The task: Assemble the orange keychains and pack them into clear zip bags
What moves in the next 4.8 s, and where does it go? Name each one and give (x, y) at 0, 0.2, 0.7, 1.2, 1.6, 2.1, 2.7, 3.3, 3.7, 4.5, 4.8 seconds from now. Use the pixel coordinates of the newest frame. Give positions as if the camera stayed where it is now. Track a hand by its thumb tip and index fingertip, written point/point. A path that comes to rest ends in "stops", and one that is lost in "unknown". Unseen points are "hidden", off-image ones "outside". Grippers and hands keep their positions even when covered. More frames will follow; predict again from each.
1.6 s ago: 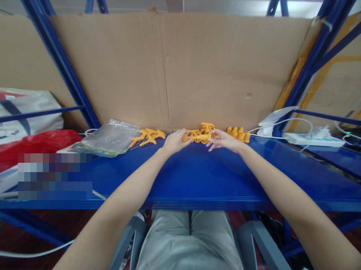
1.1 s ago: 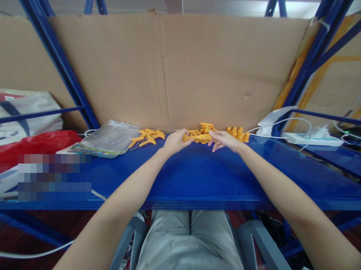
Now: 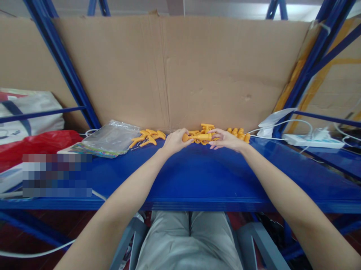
orange corkscrew with sleeve: (199, 137) (199, 137) (199, 138) (199, 137) (199, 136) (199, 138) (200, 135) (210, 122) (202, 125) hidden hidden
left hand: (191, 140)/(187, 136) (191, 140)/(188, 136) (191, 140)/(189, 136) (191, 139)/(188, 135) (191, 139)/(188, 135) (191, 139)/(189, 135) (190, 137)/(190, 130) (157, 141)/(152, 137) unknown
right hand: (207, 143)/(206, 133) (207, 142)/(207, 136) (207, 137)/(208, 142) (207, 136)/(207, 139) (206, 142)/(205, 136) (205, 140)/(208, 142) (206, 135)/(209, 138) (213, 125)/(217, 120) (204, 128)/(203, 126) (203, 135)/(204, 131) (203, 135)/(205, 131)

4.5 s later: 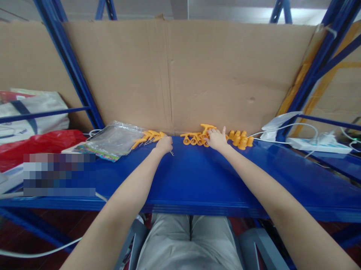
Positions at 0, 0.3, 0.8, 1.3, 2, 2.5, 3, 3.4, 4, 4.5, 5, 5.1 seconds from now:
orange T-handle corkscrew: (169, 149) (170, 149) (172, 150) (173, 148) (178, 138) (190, 140) (190, 139) (195, 141) stops
orange plastic corkscrew sleeve: hidden hidden hidden (237, 139) (232, 146) (215, 141) (214, 141) (211, 142) (211, 141) (209, 139) stops
left hand: (168, 145)/(171, 143) (168, 146)/(172, 144) (169, 147)/(173, 144) (169, 147)/(172, 144) (172, 140)/(177, 137) (186, 140)/(190, 136) (185, 140)/(189, 136) (192, 142)/(194, 139) (193, 143)/(194, 139) (194, 141)/(193, 138) stops
right hand: (206, 137)/(207, 133) (205, 137)/(208, 133) (214, 135)/(213, 132) (237, 141)/(237, 138) (229, 146)/(231, 143) (210, 144)/(208, 139) (211, 144)/(207, 138) (208, 144)/(203, 138) (209, 145)/(204, 135) (211, 134)/(212, 140) (209, 139)/(212, 141) (209, 137)/(211, 142)

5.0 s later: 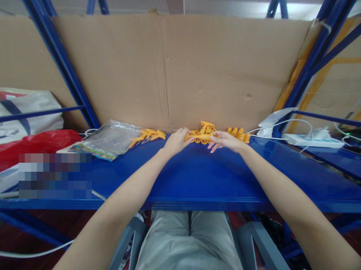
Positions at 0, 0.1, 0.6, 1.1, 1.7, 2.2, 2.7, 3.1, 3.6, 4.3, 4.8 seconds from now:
orange T-handle corkscrew: (191, 137) (191, 137) (191, 136) (191, 136) (194, 130) (194, 123) (194, 132) (193, 131) (195, 127) (209, 125) (219, 131)
orange plastic corkscrew sleeve: (205, 137) (205, 137) (205, 136) (207, 137) (208, 131) (201, 127) hidden hidden hidden (213, 128) (224, 133)
orange T-handle corkscrew: hidden hidden hidden hidden hidden hidden (162, 138) (169, 144) stops
left hand: (192, 138)/(189, 135) (192, 138)/(189, 135) (191, 138)/(188, 135) (193, 138)/(190, 134) (182, 133)/(180, 124) (159, 144)/(158, 138) (165, 141)/(165, 142) (167, 144)/(169, 143) stops
right hand: (206, 137)/(209, 139) (206, 135)/(208, 139) (205, 140)/(207, 134) (207, 129)/(210, 144) (209, 130)/(212, 128) (200, 130)/(198, 126) (195, 138)/(190, 130) (194, 137)/(192, 131) (193, 134)/(190, 131) (208, 127)/(208, 125) (223, 127)/(225, 127)

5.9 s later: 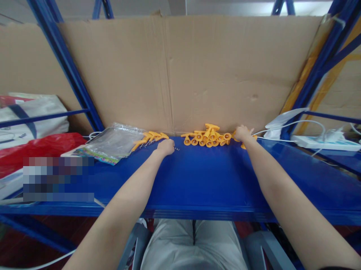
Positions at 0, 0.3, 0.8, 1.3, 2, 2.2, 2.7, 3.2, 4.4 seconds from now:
orange T-handle corkscrew: (174, 148) (174, 148) (174, 148) (173, 148) (178, 149) (178, 147) (181, 148) (188, 145) (193, 141)
orange plastic corkscrew sleeve: hidden hidden hidden (236, 135) (226, 148) (224, 149) (226, 150) (214, 144) (211, 141)
left hand: (170, 148)/(174, 147) (170, 147)/(174, 146) (170, 147)/(174, 147) (170, 147)/(174, 146) (175, 146)/(178, 147) (174, 146)/(177, 143) (173, 150)/(177, 147) (185, 148)/(188, 145) (195, 143)/(192, 139)
right hand: (237, 134)/(234, 131) (238, 135)/(235, 131) (232, 136)/(228, 136) (236, 136)/(235, 135) (224, 150)/(224, 146) (222, 155)/(223, 150) (227, 155)/(230, 152) (216, 149)/(213, 143) (211, 145)/(211, 142)

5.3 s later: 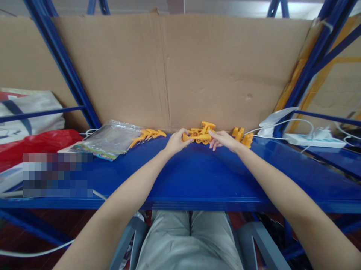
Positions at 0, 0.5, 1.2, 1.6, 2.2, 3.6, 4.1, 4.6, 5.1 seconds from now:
orange T-handle corkscrew: (189, 138) (189, 138) (189, 138) (189, 138) (190, 138) (190, 137) (190, 138) (190, 137) (202, 118)
orange plastic corkscrew sleeve: (204, 137) (204, 137) (204, 137) (205, 136) (205, 137) (205, 136) (205, 137) (204, 136) (213, 120)
left hand: (191, 139)/(187, 136) (191, 139)/(188, 138) (191, 138)/(188, 137) (192, 139)/(188, 137) (193, 139)/(189, 137) (194, 139)/(189, 138) (193, 139)/(190, 137) (194, 139)/(189, 139) (166, 136)/(163, 129)
right hand: (205, 130)/(210, 141) (207, 130)/(206, 138) (205, 134)/(209, 139) (205, 137)/(207, 135) (206, 129)/(210, 142) (206, 140)/(206, 135) (205, 131)/(208, 141) (206, 133)/(205, 136) (211, 124)/(214, 117)

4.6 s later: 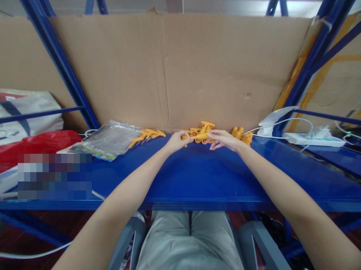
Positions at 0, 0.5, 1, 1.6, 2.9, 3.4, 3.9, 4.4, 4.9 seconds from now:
orange T-handle corkscrew: (189, 137) (201, 118) (190, 118) (187, 128) (186, 131) (186, 131) (186, 131) (186, 131) hidden
orange plastic corkscrew sleeve: (204, 136) (213, 119) (196, 124) (191, 133) (187, 135) (187, 135) (187, 135) (187, 135) hidden
orange T-handle corkscrew: hidden hidden hidden hidden (161, 136) (169, 143) (169, 142) (170, 134) (186, 136)
orange plastic corkscrew sleeve: hidden hidden hidden hidden (240, 132) (239, 136) (234, 137) (230, 141) (208, 139)
left hand: (193, 139)/(188, 139) (165, 136)/(162, 129) (158, 142)/(155, 136) (158, 142)/(156, 137) (162, 140)/(164, 140) (167, 140)/(169, 140) (163, 142)/(166, 140) (163, 139)/(165, 133) (180, 139)/(184, 134)
right hand: (205, 133)/(204, 136) (210, 124)/(213, 117) (193, 127)/(191, 121) (188, 134)/(183, 135) (237, 133)/(236, 128) (240, 138)/(238, 131) (236, 135)/(235, 135) (226, 142)/(226, 137) (206, 142)/(203, 139)

